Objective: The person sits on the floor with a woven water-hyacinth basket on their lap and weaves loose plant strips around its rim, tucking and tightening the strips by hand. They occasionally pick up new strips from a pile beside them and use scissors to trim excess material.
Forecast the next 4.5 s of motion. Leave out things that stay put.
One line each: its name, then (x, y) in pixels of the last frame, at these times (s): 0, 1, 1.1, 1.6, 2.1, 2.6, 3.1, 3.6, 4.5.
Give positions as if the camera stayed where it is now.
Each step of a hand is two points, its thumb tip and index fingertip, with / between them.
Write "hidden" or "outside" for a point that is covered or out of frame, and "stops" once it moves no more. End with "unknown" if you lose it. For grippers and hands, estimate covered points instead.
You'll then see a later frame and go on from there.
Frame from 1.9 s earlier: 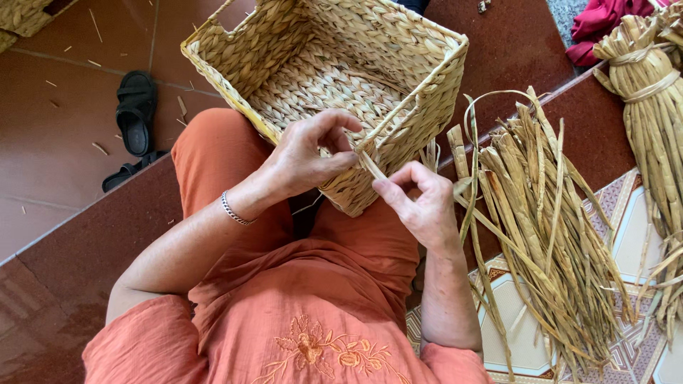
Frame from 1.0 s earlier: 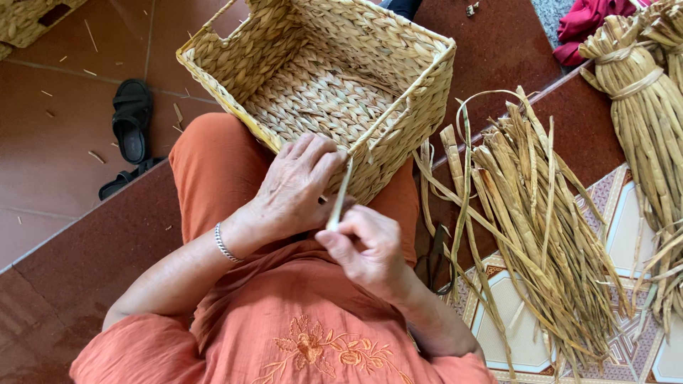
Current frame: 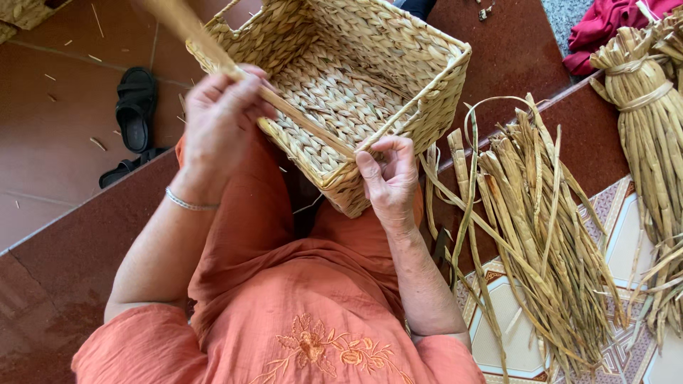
flat dried weaving strip: (240, 78) (244, 75) (257, 80) (306, 111) (328, 123) (360, 72) (328, 89) (328, 85) (389, 143)
left hand: (252, 79)/(259, 75) (176, 8)/(208, 35) (207, 25)/(243, 56) (333, 140)/(338, 135) (343, 153)/(349, 142) (353, 155)/(353, 147) (350, 152)/(353, 148) (354, 151)/(354, 149) (356, 158)/(362, 137)
right hand: (361, 157)/(377, 146) (353, 179)/(352, 166) (353, 179)/(350, 167) (351, 181)/(350, 165) (351, 185)/(353, 169) (352, 183)/(353, 168) (360, 176)/(372, 171) (357, 172)/(363, 174) (409, 202)/(416, 207)

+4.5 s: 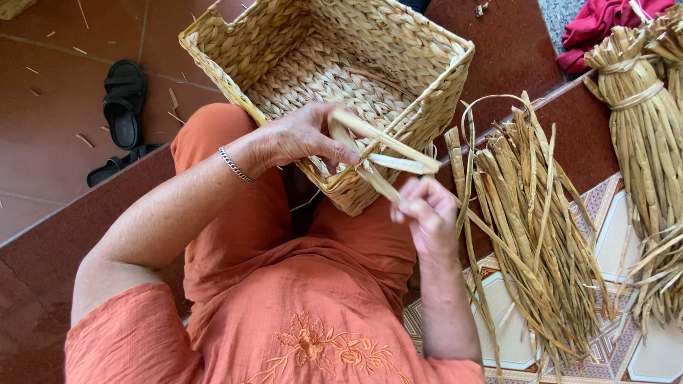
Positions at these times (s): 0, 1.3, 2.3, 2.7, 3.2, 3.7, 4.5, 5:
flat dried weaving strip: (386, 141) (382, 205) (350, 213) (352, 213) (327, 237) (340, 246) (250, 81) (263, 66)
left hand: (353, 156)/(359, 135) (359, 160)/(340, 156) (340, 171)/(337, 167) (344, 166)/(337, 163) (348, 184)/(339, 162) (332, 184)/(344, 160) (267, 77)/(271, 78) (257, 36)/(249, 6)
right hand: (406, 200)/(413, 205) (401, 221)/(404, 200) (349, 225)/(357, 245) (355, 229)/(358, 252) (327, 253)/(339, 261) (347, 158)/(346, 140) (342, 157)/(342, 148) (342, 174)/(354, 145)

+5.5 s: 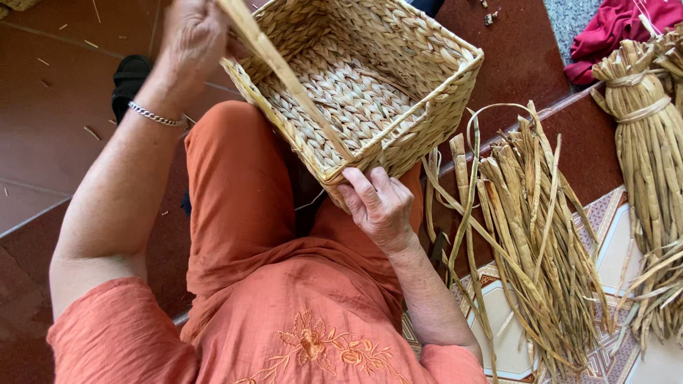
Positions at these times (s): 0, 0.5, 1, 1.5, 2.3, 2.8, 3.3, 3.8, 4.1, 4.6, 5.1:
flat dried weaving strip: (275, 62) (327, 101) (309, 108) (337, 102) (317, 95) (343, 160) (386, 252) (380, 236) (347, 198) (342, 214) (359, 224)
left hand: outside/(263, 16) (337, 138)/(343, 128) (330, 158)/(341, 145) (339, 167)/(347, 150) (337, 163)/(355, 145) (339, 170)/(353, 153) (337, 169)/(346, 151) (336, 164)/(338, 155) (344, 169)/(341, 147) (348, 165)/(335, 166) (340, 151)/(335, 135)
right hand: (340, 186)/(346, 167) (343, 184)/(350, 166) (348, 182)/(356, 166) (349, 177)/(358, 165) (346, 172)/(354, 169) (383, 223)/(379, 227) (426, 306)/(423, 307) (401, 252)/(397, 229) (346, 210)/(352, 224) (336, 226)/(349, 244) (363, 255)/(363, 259)

